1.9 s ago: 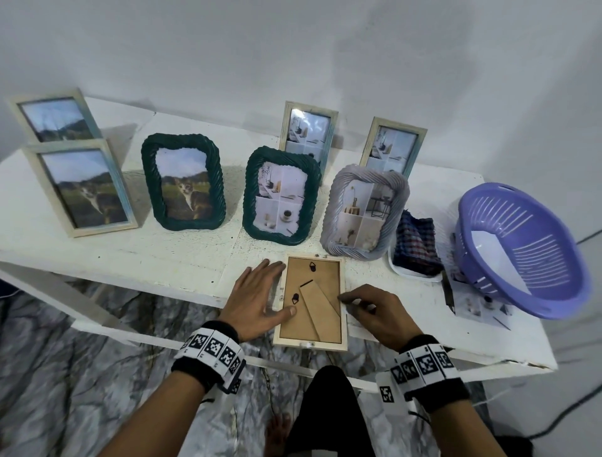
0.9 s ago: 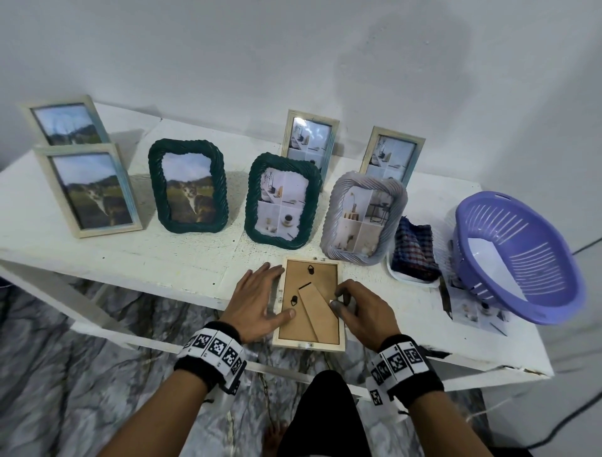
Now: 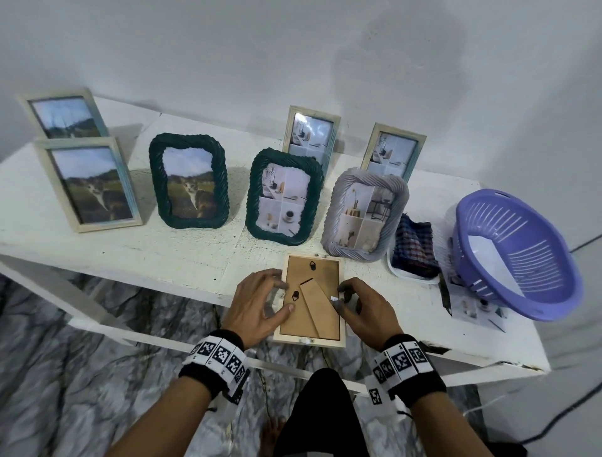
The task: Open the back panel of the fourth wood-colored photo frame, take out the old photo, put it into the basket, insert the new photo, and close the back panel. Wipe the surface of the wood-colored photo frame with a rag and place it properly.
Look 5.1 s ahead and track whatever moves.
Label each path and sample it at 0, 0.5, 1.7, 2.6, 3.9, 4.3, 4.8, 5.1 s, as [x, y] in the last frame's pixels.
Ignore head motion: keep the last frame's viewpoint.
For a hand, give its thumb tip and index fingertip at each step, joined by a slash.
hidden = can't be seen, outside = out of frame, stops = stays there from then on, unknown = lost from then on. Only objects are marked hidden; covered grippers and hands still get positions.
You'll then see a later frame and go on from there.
wood-colored photo frame with desk collage picture: [311, 300] [310, 299] [310, 301] [309, 300] [379, 309] [363, 309] [344, 296] [341, 292]
dark checkered rag: [415, 248] [415, 248] [415, 248] [415, 248] [415, 248] [415, 248] [410, 235] [409, 235]
left hand: [291, 307]/[287, 290] [289, 305]/[290, 283] [291, 304]/[287, 274] [291, 305]/[288, 275] [343, 289]/[344, 287] [329, 271]/[331, 262] [315, 261]/[312, 241] [310, 262]/[306, 237]
right hand: [334, 300]/[339, 292] [332, 298]/[334, 281] [309, 319]/[321, 269] [308, 329]/[316, 287] [403, 300]/[396, 296] [401, 294]/[382, 302] [402, 240]/[420, 240] [411, 238]/[414, 240]

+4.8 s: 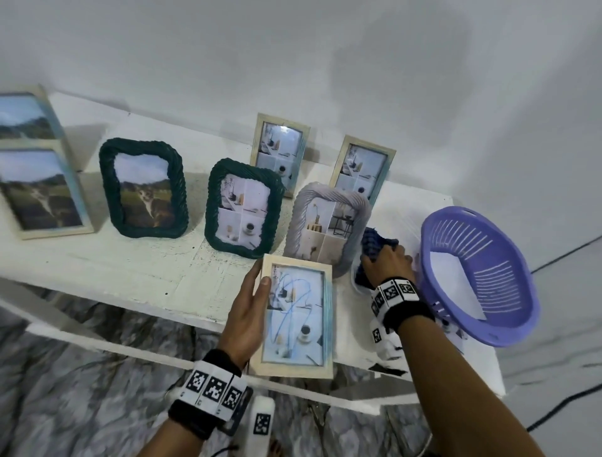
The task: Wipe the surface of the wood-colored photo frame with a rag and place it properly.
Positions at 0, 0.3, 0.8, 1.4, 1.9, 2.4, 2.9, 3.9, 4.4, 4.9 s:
wood-colored photo frame with desk collage picture: [294, 317] [292, 312] [303, 317] [312, 332] [313, 337] [309, 335] [293, 335] [287, 340] [285, 327] [286, 313]
dark checkered rag: [374, 251] [372, 252] [365, 291] [333, 299] [321, 301] [313, 304] [306, 332] [274, 308] [295, 318] [287, 356]
left hand: [265, 280]/[266, 257] [261, 280]/[259, 253] [274, 285]/[269, 259] [285, 295]/[281, 267] [284, 296]/[283, 267] [276, 293]/[277, 267] [261, 292]/[262, 266] [247, 293]/[245, 268] [240, 286]/[240, 261] [244, 275]/[245, 253]
right hand: [366, 256]/[385, 255] [374, 255]/[378, 257] [364, 292]/[375, 276] [331, 314]/[329, 293] [329, 319]/[324, 297] [319, 331]/[315, 307] [314, 355]/[315, 334] [287, 328]/[278, 309] [305, 344]/[292, 328] [307, 368]/[292, 353]

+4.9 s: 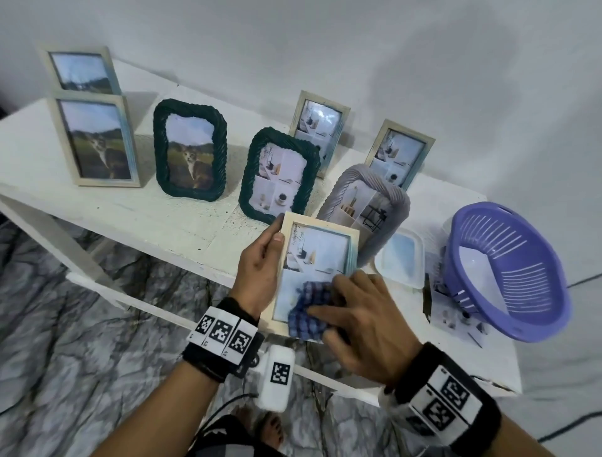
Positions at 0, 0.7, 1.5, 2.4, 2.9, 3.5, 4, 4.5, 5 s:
wood-colored photo frame with desk collage picture: [311, 277] [314, 282] [296, 280] [295, 280] [317, 282] [324, 263] [323, 254] [294, 202] outside
dark checkered rag: [311, 310] [334, 261] [321, 308] [394, 251] [404, 255] stops
left hand: [276, 236]/[278, 216] [280, 237]/[281, 218] [263, 243]/[266, 222] [262, 244]/[265, 225] [283, 242]/[289, 233] [338, 247]/[344, 257] [348, 242]/[327, 214] [236, 132]/[296, 184] outside
right hand: [329, 324]/[314, 310] [344, 275]/[336, 267] [339, 327]/[331, 321] [390, 249]/[400, 245] [363, 276]/[342, 273] [328, 283]/[337, 249] [349, 261]/[335, 250] [349, 182]/[308, 180] outside

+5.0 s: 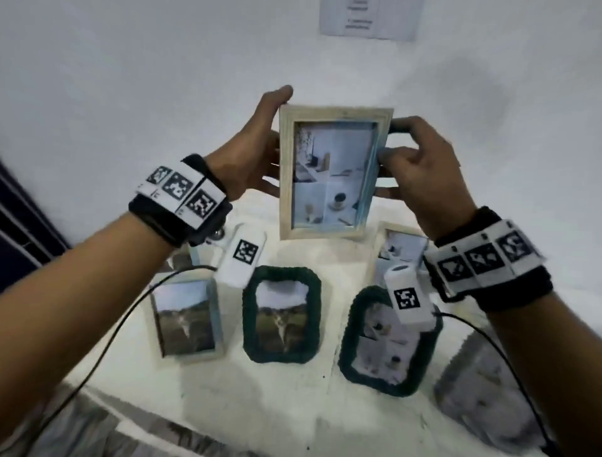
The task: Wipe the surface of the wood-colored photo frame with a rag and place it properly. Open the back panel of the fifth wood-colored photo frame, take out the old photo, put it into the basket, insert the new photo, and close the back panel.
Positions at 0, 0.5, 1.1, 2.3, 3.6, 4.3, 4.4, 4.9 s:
wood-colored photo frame with desk collage picture: [331, 173] [293, 207] [286, 241] [290, 244] stops
wood-colored photo frame with scribbled glass: [179, 259] [179, 259] [179, 259] [179, 259] [409, 367] outside outside outside
left hand: [284, 91]/[309, 162] [277, 168]/[279, 191] [271, 204]/[276, 226] [131, 226]/[127, 225] [352, 290]/[359, 290] [412, 444]/outside [397, 438]/[433, 452] [396, 454]/[378, 428]
right hand: [383, 152]/[374, 137] [330, 178]/[326, 177] [315, 216]/[317, 212] [186, 204]/[193, 208] [464, 313]/[451, 279] outside outside outside

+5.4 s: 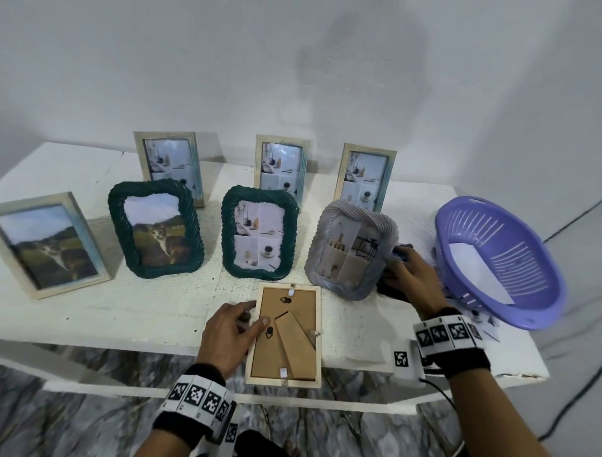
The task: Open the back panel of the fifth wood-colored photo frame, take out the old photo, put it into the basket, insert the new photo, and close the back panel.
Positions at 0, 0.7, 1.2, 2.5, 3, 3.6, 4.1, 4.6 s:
wood-colored photo frame with scribbled glass: [285, 335] [283, 335] [284, 335] [286, 333] [286, 332] [288, 333] [298, 342] [298, 342]
gray woven-edge photo frame: [351, 250] [352, 241] [351, 235] stops
left hand: [266, 317]/[256, 301] [264, 317]/[256, 300] [264, 318]/[256, 301] [264, 323]/[258, 305] [265, 323]/[255, 302] [258, 312]/[254, 305] [268, 321]/[262, 315] [267, 321]/[261, 314]
right hand: [382, 253]/[382, 252] [389, 216]/[359, 224] [389, 208]/[362, 218] [311, 340]/[310, 338] [315, 338]/[314, 319] [316, 336]/[312, 310] [291, 297]/[308, 289] [304, 289]/[317, 293]

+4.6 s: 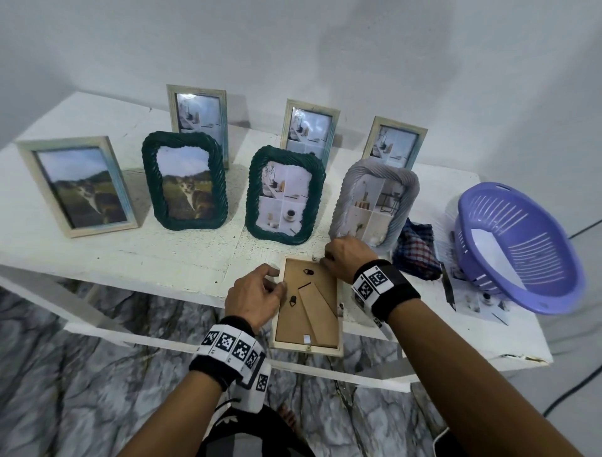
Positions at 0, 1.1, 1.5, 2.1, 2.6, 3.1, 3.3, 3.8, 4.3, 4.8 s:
wood-colored photo frame with scribbled glass: [309, 306] [309, 298] [308, 298] [308, 300] [313, 295] [313, 295] [311, 295] [311, 294] [305, 302] [310, 276]
brown back panel with stand: [309, 305] [309, 305] [309, 305] [313, 293] [377, 307] [380, 298] [380, 298] [380, 298] [380, 298] hidden
old photo with white back: hidden hidden hidden hidden [310, 294] [310, 294] [310, 294] [305, 293] [316, 277] [365, 280]
left hand: [284, 281]/[279, 274] [287, 276]/[281, 269] [287, 276]/[281, 270] [285, 275]/[282, 271] [284, 275]/[282, 272] [285, 274]/[282, 271] [286, 273]/[283, 271] [285, 274]/[283, 271] [286, 272]/[283, 269] [347, 276]/[345, 257]
right hand: [322, 255]/[334, 261] [304, 351]/[312, 342] [312, 354]/[312, 346] [312, 309]/[332, 300] [383, 324]/[401, 311] [313, 317]/[334, 265] [288, 326]/[309, 262] [284, 328]/[315, 255] [296, 306]/[328, 251] [364, 292]/[406, 251]

